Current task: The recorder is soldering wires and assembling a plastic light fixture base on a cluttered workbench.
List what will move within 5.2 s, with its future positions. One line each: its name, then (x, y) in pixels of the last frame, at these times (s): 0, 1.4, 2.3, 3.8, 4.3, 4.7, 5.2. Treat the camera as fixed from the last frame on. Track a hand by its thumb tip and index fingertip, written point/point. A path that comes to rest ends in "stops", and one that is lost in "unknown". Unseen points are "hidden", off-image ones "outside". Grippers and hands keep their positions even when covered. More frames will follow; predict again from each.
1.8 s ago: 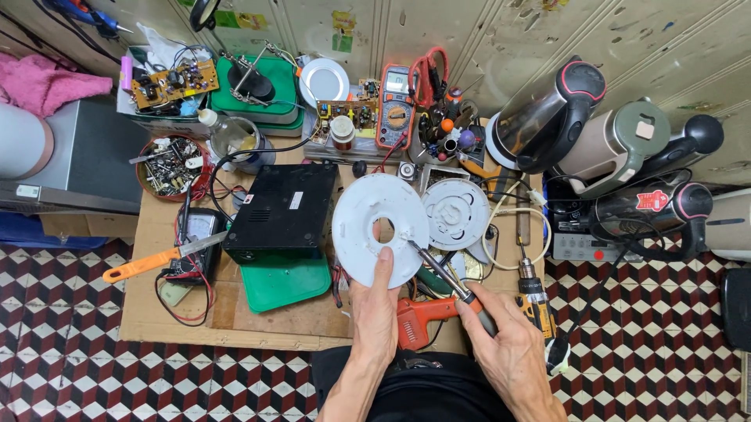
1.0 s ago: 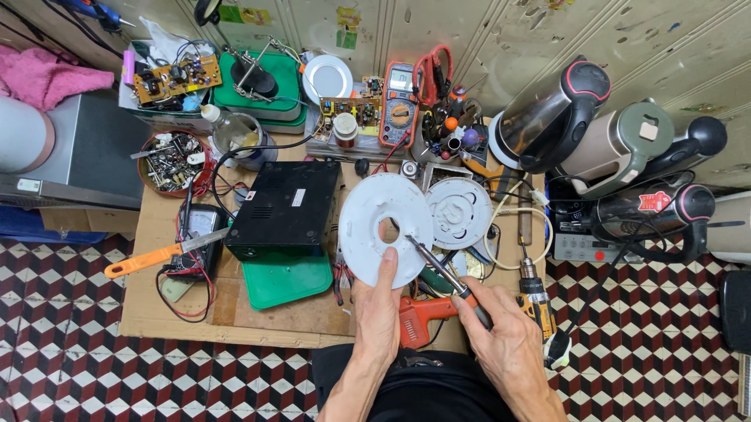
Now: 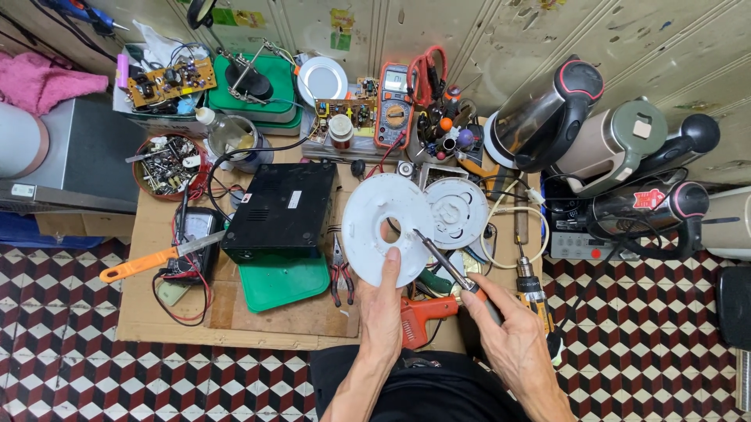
white plastic disc with center hole: (388, 230) (394, 206) (399, 210) (407, 209) stops
soldering iron with grey-orange handle: (462, 282) (467, 269) (466, 275) (472, 277) (474, 278) (481, 279) (473, 277)
left hand: (393, 254)/(387, 234) (394, 239)/(409, 242) (402, 240)/(408, 219) (409, 241)/(413, 219) stops
right hand: (469, 297)/(476, 277) (468, 290)/(470, 263) (466, 294)/(471, 268) (474, 295)/(478, 268) stops

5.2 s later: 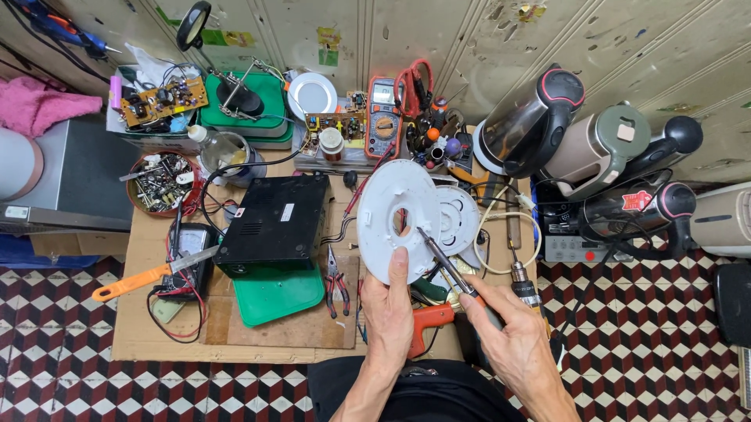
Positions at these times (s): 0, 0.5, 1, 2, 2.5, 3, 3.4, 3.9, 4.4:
soldering iron with grey-orange handle: (465, 286) (466, 289) (468, 287) (469, 289) (475, 287) (480, 291) (515, 284) (472, 295) (462, 288)
left hand: (401, 253)/(405, 232) (397, 250)/(404, 231) (399, 252)/(406, 236) (395, 252)/(404, 238) (397, 249)/(405, 231) (400, 247)/(409, 231) (385, 237)/(391, 225) (378, 235)/(377, 219) (387, 239)/(389, 223)
right hand: (468, 304)/(469, 278) (471, 309)/(473, 282) (467, 305)/(472, 281) (472, 307)/(475, 281) (478, 310)/(482, 283) (482, 310)/(483, 282) (512, 307)/(513, 279) (472, 313)/(476, 292) (463, 298)/(463, 286)

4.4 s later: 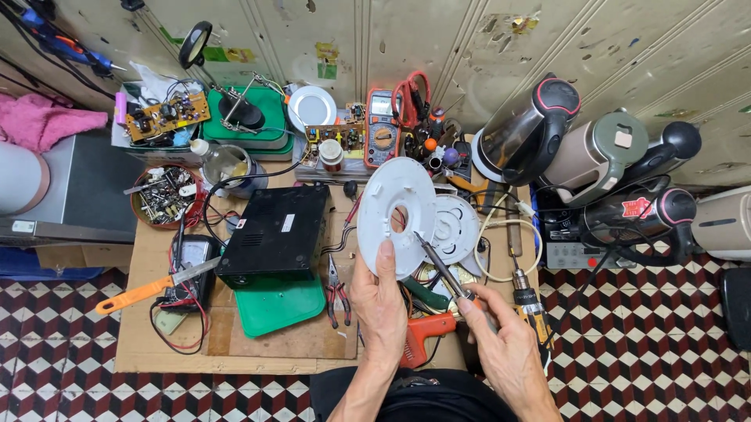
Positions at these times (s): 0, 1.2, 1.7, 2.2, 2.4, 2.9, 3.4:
white plastic disc with center hole: (398, 218) (410, 220) (409, 221) (408, 218) (443, 259) (461, 268) (455, 268)
soldering iron with grey-orange handle: (462, 294) (462, 297) (464, 299) (509, 300) (561, 275) (567, 279) (560, 281)
left hand: (386, 247)/(388, 230) (403, 250)/(407, 233) (402, 250)/(406, 233) (396, 255)/(397, 229) (420, 303)/(450, 284) (377, 265)/(371, 237) (434, 272)/(429, 244)
right hand: (463, 304)/(463, 292) (460, 309)/(462, 293) (461, 312)/(466, 293) (504, 317)/(503, 298) (538, 267)/(512, 262) (520, 277)/(511, 274) (510, 279)/(502, 274)

